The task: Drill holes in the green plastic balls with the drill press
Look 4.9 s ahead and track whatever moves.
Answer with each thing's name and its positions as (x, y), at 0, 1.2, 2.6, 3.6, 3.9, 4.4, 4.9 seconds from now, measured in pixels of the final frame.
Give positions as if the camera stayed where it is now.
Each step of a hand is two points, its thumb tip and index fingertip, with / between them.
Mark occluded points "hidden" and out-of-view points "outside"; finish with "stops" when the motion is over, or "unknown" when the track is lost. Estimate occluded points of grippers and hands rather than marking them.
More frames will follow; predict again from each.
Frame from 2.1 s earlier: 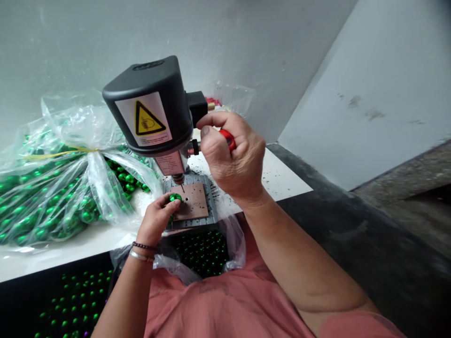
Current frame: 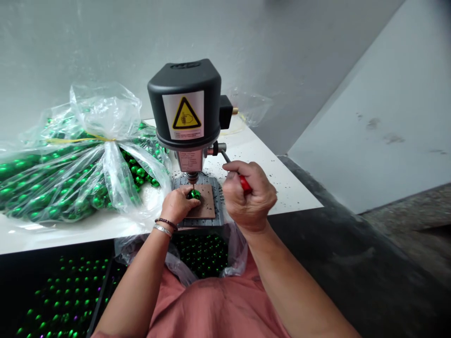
drill press feed lever with red knob: (244, 184) (257, 133) (248, 173) (256, 129) (256, 126) (254, 134) (255, 138)
shiny green plastic ball: (195, 196) (179, 197) (195, 196) (191, 196) (192, 225) hidden hidden
left hand: (198, 201)/(198, 191) (174, 187)/(180, 189) (199, 202)/(200, 191) (196, 203)/(195, 193) (175, 199)/(175, 190) (148, 163)/(140, 163) (159, 187)/(157, 174)
right hand: (230, 176)/(224, 167) (236, 120)/(225, 122) (235, 161)/(224, 158) (235, 125)/(223, 129) (233, 114)/(221, 117) (230, 125)/(223, 125) (232, 128)/(224, 126)

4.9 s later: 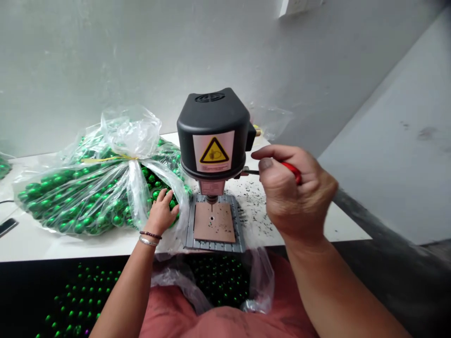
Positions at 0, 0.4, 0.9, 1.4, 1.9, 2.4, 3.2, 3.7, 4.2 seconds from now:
drill press feed lever with red knob: (290, 173) (291, 175) (284, 177) (279, 178) (282, 162) (281, 205) (276, 220) (297, 161) (279, 194)
shiny green plastic ball: hidden (165, 199) (201, 218) (206, 216) (211, 215) stops
left hand: (176, 204)/(174, 191) (169, 199)/(167, 191) (205, 226)/(203, 209) (211, 223)/(210, 210) (216, 221)/(215, 209) (217, 221)/(215, 215) (216, 222)/(215, 216) (203, 224)/(200, 211) (205, 242)/(210, 239)
right hand: (262, 160)/(251, 156) (263, 164)/(252, 161) (265, 169)/(254, 166) (267, 170)/(255, 168) (270, 154)/(259, 162) (263, 198)/(249, 186) (258, 207)/(248, 198) (268, 156)/(249, 155) (266, 187)/(248, 179)

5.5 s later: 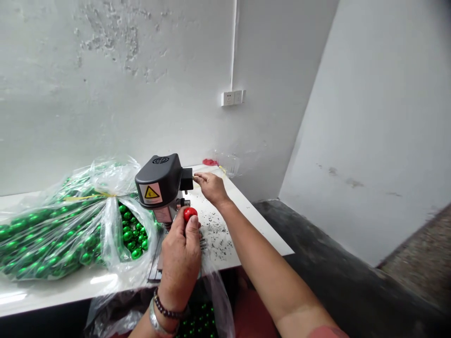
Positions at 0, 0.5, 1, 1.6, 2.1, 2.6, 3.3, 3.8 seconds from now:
drill press feed lever with red knob: (190, 215) (189, 213) (188, 213) (191, 177) stops
shiny green plastic ball: (179, 241) (179, 241) (179, 241) (179, 241) (179, 241) (189, 249) (161, 323) (164, 325)
left hand: (193, 218)/(194, 214) (193, 217)/(195, 216) (192, 215)/(196, 216) (191, 215)/(193, 206) outside outside (145, 319)/outside (143, 333)/(164, 313)
right hand: (194, 177)/(195, 175) (194, 177)/(197, 176) (192, 183)/(193, 177) (211, 199)/(208, 193) (196, 247)/(195, 243) (180, 257)/(182, 244) outside/(149, 304) outside/(151, 305)

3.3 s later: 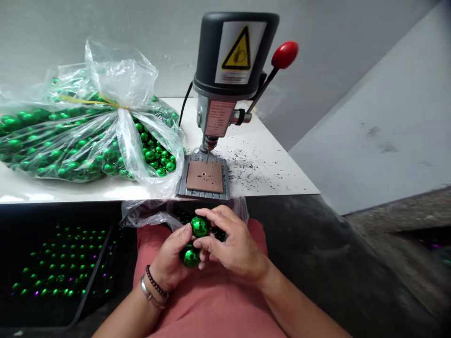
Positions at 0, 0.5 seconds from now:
left hand: (194, 223)/(206, 238) (198, 233)/(208, 221)

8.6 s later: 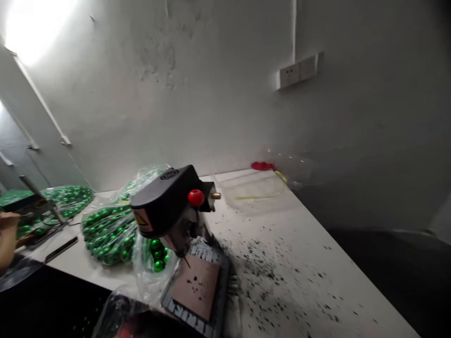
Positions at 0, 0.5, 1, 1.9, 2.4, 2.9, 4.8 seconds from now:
small brass control knob: (216, 196) (216, 196) (220, 195) (227, 193) (231, 192) (235, 193) hidden

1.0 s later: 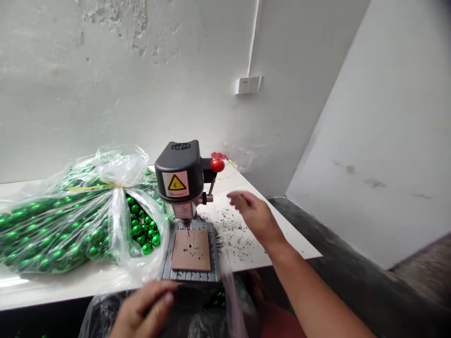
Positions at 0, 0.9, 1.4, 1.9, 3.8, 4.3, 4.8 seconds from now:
small brass control knob: (211, 171) (218, 169) (220, 169) (219, 171) hidden hidden hidden
left hand: (174, 307)/(183, 293) (177, 206)/(175, 202) (180, 232)/(178, 227) outside (190, 274)/(192, 270) outside outside
right hand: (233, 197)/(228, 200) (207, 173)/(211, 181) (217, 168)/(216, 178) (210, 163)/(209, 166) unknown

